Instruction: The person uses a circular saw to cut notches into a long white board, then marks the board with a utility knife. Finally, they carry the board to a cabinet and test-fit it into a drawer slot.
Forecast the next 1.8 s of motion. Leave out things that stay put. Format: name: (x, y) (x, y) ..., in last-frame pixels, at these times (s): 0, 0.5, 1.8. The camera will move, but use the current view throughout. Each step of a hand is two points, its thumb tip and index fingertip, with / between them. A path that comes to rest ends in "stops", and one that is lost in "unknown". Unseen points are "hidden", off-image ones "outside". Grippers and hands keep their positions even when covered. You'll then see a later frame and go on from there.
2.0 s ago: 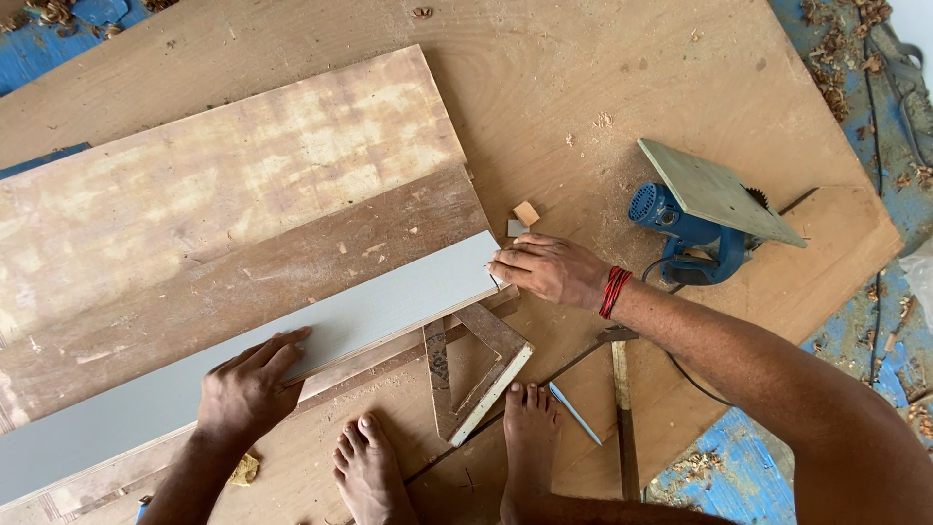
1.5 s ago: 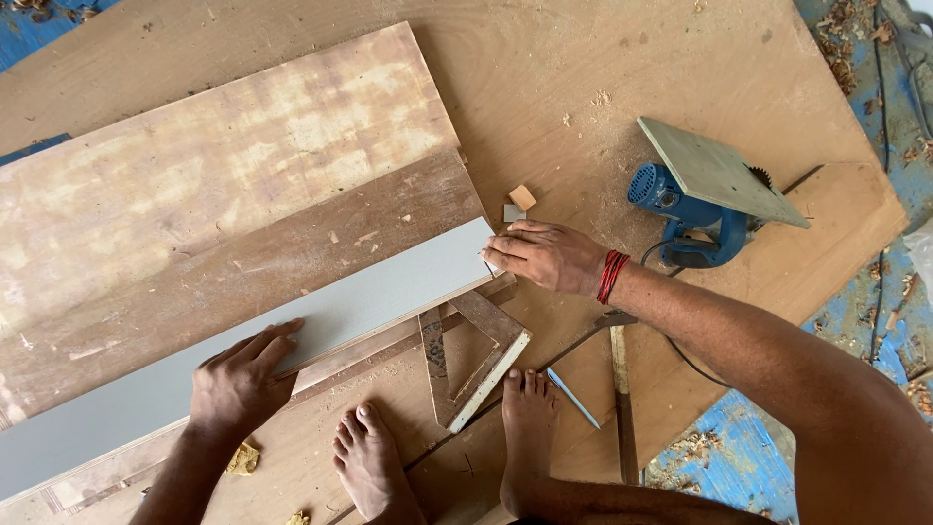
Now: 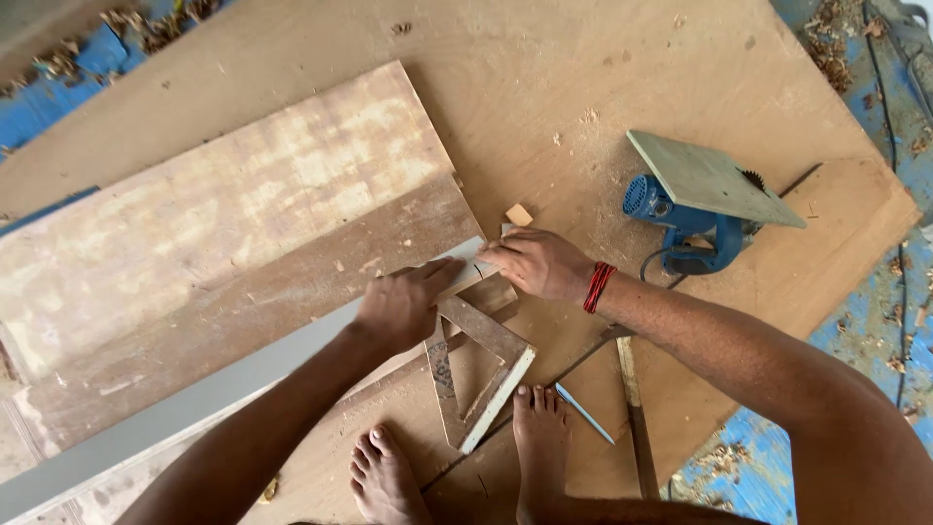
long white board: (255, 376) (271, 364) (271, 343)
small white offcut: (488, 270) (485, 270) (473, 392)
left hand: (429, 301)/(457, 254) (443, 306)/(467, 256) (445, 318)/(460, 273)
right hand: (503, 274)/(482, 251) (500, 266)/(477, 251) (528, 293)/(517, 296)

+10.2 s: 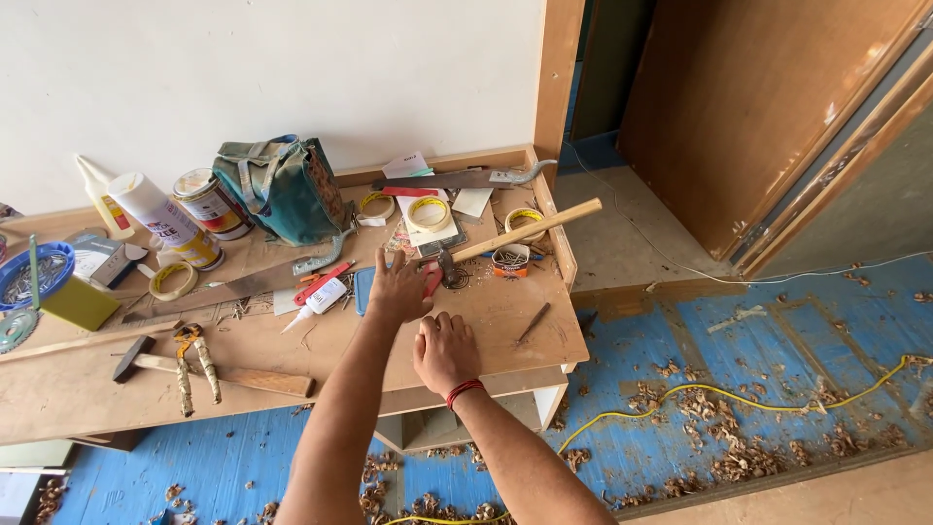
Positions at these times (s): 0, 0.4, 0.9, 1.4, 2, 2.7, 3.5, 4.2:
flat red blade: (432, 280) (419, 295) (419, 288) (413, 414) outside outside outside outside
left hand: (428, 301)/(422, 271) (407, 295)/(397, 281) (433, 299)/(405, 286) (418, 285)/(408, 282) outside outside outside outside
right hand: (419, 336)/(426, 332) (418, 335)/(425, 332) (419, 336)/(426, 331) (422, 336)/(426, 335) (417, 342)/(423, 341) outside outside outside

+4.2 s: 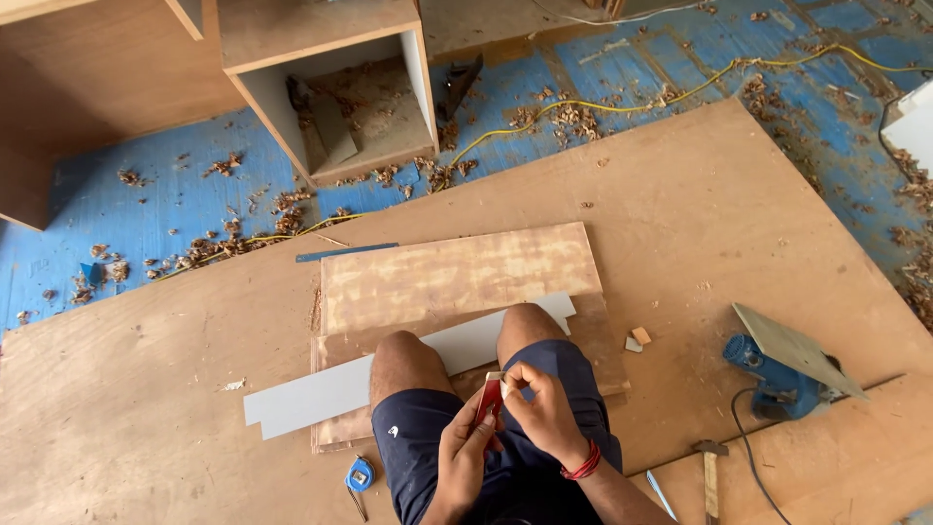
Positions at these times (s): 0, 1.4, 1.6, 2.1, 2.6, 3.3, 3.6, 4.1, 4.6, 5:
flat red blade: (490, 405) (428, 416) (477, 419) (500, 407) (509, 414) (499, 401) (514, 383) (504, 394) (487, 409) (491, 405)
piece of masking tape: (493, 376) (439, 371) (492, 375) (515, 371) (536, 382) (516, 366) (519, 365) (514, 373) (500, 371) (499, 369)
left hand: (492, 419)/(493, 384) (420, 408)/(431, 390) (466, 412)/(472, 390) (499, 411)/(497, 387) (500, 413)/(510, 392) (493, 408)/(492, 382) (499, 409)/(502, 377) (494, 427)/(500, 385) (475, 409)/(481, 390) (485, 413)/(491, 388)
right hand: (507, 390)/(514, 397) (650, 326)/(651, 325) (555, 360)/(552, 352) (517, 383)/(527, 381) (536, 399)/(546, 397) (521, 383)/(518, 375) (525, 382)/(525, 371) (525, 391)/(527, 385) (519, 375)/(515, 369) (503, 384)/(509, 383)

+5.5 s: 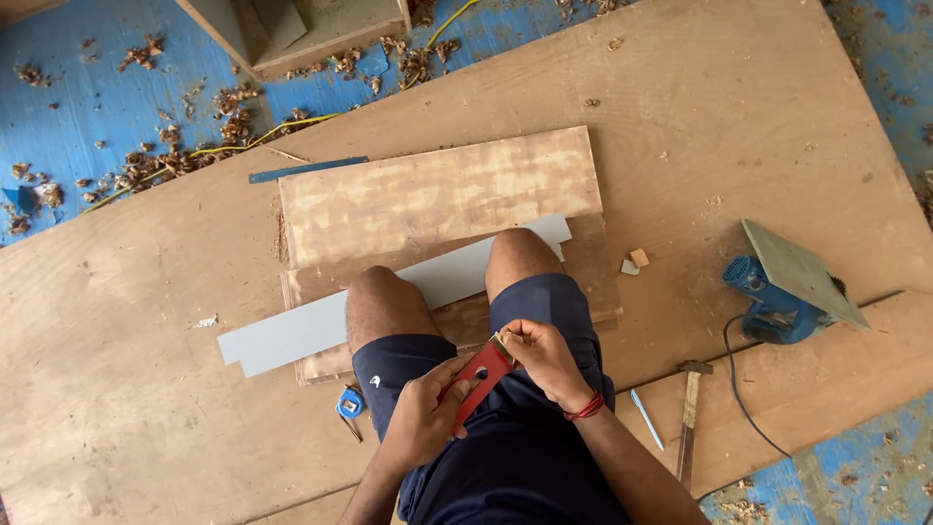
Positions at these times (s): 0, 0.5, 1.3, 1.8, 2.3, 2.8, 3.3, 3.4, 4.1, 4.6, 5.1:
long white board: (408, 284) (408, 284) (408, 284) (408, 284) (408, 284) (408, 284) (408, 284) (408, 284) (427, 264) (418, 260) (409, 257)
flat red blade: (478, 378) (467, 382) (452, 379) (396, 367) (442, 404) (466, 404) (480, 363) (497, 350) (610, 282) (577, 258) (570, 245)
piece of masking tape: (504, 346) (488, 363) (461, 365) (522, 367) (499, 374) (480, 362) (647, 347) (675, 344) stops
left hand: (468, 381)/(479, 355) (453, 380)/(465, 358) (447, 362)/(456, 374) (379, 332)/(396, 349) (450, 381)/(448, 397) (478, 379)/(475, 402) (476, 348)/(487, 348) (493, 340)/(502, 340) (472, 259)/(460, 237) (492, 270)/(439, 231) (495, 267)/(437, 234)
right hand: (503, 335)/(496, 343) (501, 346)/(490, 357) (481, 355)/(477, 367) (533, 351)/(517, 347) (497, 357)/(483, 359) (501, 354)/(502, 357) (652, 335)/(672, 310) (627, 343)/(629, 321) (612, 284)/(605, 275) (581, 263)/(577, 251) (576, 254)/(571, 240)

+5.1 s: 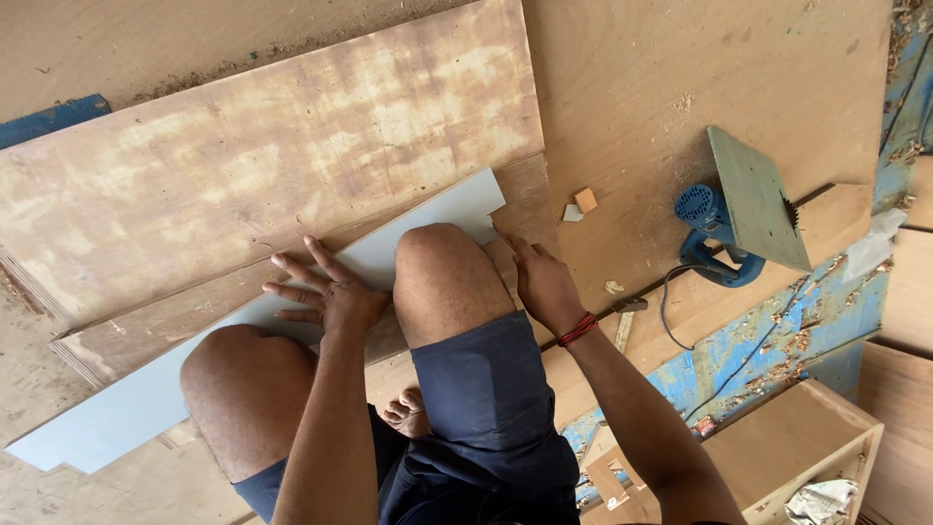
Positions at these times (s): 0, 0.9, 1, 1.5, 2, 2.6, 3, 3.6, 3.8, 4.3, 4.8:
right hand: (517, 257)/(509, 230) (515, 248)/(504, 230) (514, 247)/(504, 231) (515, 248)/(505, 233) (516, 255)/(508, 231) (505, 241)/(495, 227) (505, 244)/(495, 228) (506, 243)/(498, 228) (512, 244)/(504, 226) (517, 253)/(513, 234) (509, 247)/(502, 226)

